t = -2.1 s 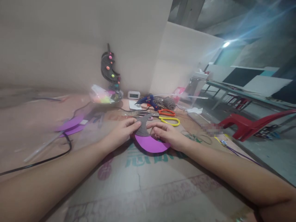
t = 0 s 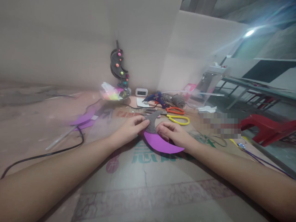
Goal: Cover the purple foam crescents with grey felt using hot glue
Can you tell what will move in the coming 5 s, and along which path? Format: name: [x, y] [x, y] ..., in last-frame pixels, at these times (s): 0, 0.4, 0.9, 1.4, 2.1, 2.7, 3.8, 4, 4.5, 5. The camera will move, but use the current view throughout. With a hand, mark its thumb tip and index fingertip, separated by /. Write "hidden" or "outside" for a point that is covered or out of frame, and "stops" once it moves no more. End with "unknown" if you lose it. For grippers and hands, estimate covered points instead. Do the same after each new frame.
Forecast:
purple and grey foam crescent: [151, 134] [157, 136] [157, 136] [153, 131] [152, 132] [147, 124] stops
blue hot glue gun: [155, 97] [155, 97] [155, 97] [155, 97] [155, 97] [176, 88] [169, 128] stops
left hand: [151, 121]/[146, 129] [149, 121]/[153, 121] [148, 127]/[153, 130] [150, 120]/[149, 126] [148, 120]/[144, 129] [141, 114]/[141, 120] [143, 115]/[143, 121] stops
right hand: [158, 128]/[158, 134] [158, 124]/[151, 129] [159, 126]/[161, 132] [167, 112]/[168, 114] [153, 102]/[157, 102] [170, 97]/[166, 99] [165, 134]/[166, 133] [165, 133]/[169, 132] stops

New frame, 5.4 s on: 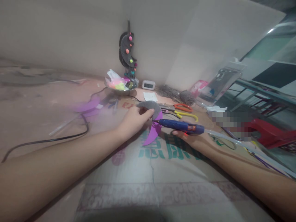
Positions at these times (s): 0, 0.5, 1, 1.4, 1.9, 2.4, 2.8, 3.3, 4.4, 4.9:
blue hot glue gun: [182, 126] [182, 126] [183, 126] [185, 124] [186, 122] [187, 120] [188, 119] [188, 118] [184, 88] [163, 90]
right hand: [171, 131]/[177, 131] [171, 131]/[177, 130] [173, 129]/[178, 130] [174, 128]/[178, 129] [176, 125]/[177, 125] [177, 123]/[180, 123] [177, 122]/[180, 123] [178, 121]/[181, 123] [180, 94]/[179, 94] [160, 95]/[163, 98]

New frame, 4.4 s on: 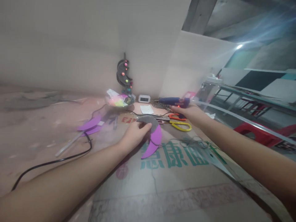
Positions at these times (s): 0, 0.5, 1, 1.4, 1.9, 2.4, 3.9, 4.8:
purple and grey foam crescent: [156, 132] [156, 134] [156, 134] [157, 134] [155, 132] [157, 135] [160, 140] [162, 142]
blue hot glue gun: [175, 102] [158, 103] [157, 103] [159, 105] stops
left hand: [152, 124]/[151, 130] [152, 125]/[152, 131] [153, 125]/[150, 133] [152, 124]/[151, 131] [151, 123]/[148, 131] [153, 126]/[150, 135] [157, 133]/[158, 137] [160, 135]/[158, 140]
right hand: [171, 107]/[171, 107] [156, 108]/[159, 110] [162, 109]/[163, 108] [171, 120]/[170, 122] [164, 147]/[165, 144] [170, 132]/[169, 135] [171, 130]/[171, 131] [171, 130]/[170, 132]

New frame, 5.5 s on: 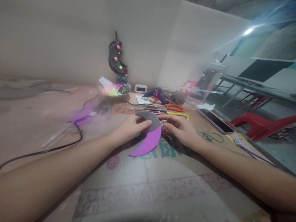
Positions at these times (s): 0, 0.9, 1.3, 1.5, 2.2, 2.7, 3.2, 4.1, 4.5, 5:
purple and grey foam crescent: [155, 129] [156, 132] [157, 132] [156, 129] [156, 127] [157, 128] [158, 132] [161, 129] stops
left hand: [152, 122]/[151, 127] [154, 125]/[150, 132] [154, 125]/[152, 131] [153, 123]/[151, 129] [154, 119]/[148, 128] [156, 125]/[150, 131] [154, 122]/[152, 125] [148, 117]/[151, 111] [149, 116]/[150, 115] [147, 113]/[144, 123]
right hand: [164, 124]/[159, 119] [165, 123]/[164, 126] [162, 126]/[161, 128] [163, 124]/[159, 119] [159, 128]/[160, 134] [159, 127]/[161, 132] [159, 128]/[161, 133] [160, 125]/[163, 131] [160, 125]/[163, 131] [165, 118]/[166, 129]

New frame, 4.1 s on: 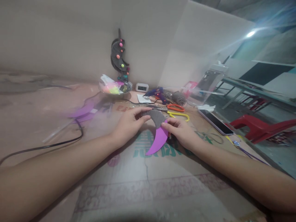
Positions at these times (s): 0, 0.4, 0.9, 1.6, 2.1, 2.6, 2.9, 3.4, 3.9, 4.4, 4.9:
purple and grey foam crescent: [161, 128] [162, 130] [162, 128] [159, 134] [159, 136] [158, 136] [156, 138] [156, 140] stops
small thread snips: [154, 111] [154, 111] [154, 111] [154, 111] [152, 110] [159, 108] [168, 116] [163, 119] stops
left hand: [150, 116]/[152, 110] [151, 115]/[151, 114] [148, 112]/[145, 121] [154, 122]/[154, 120] [154, 120]/[154, 124] [153, 120]/[152, 125] [153, 122]/[154, 125] [153, 123]/[153, 127] [153, 124]/[152, 129] stops
right hand: [161, 124]/[164, 130] [161, 125]/[163, 130] [166, 117]/[166, 128] [160, 113]/[155, 107] [154, 112]/[152, 112] [164, 109]/[162, 106] [170, 117]/[163, 111] [166, 122]/[162, 116] stops

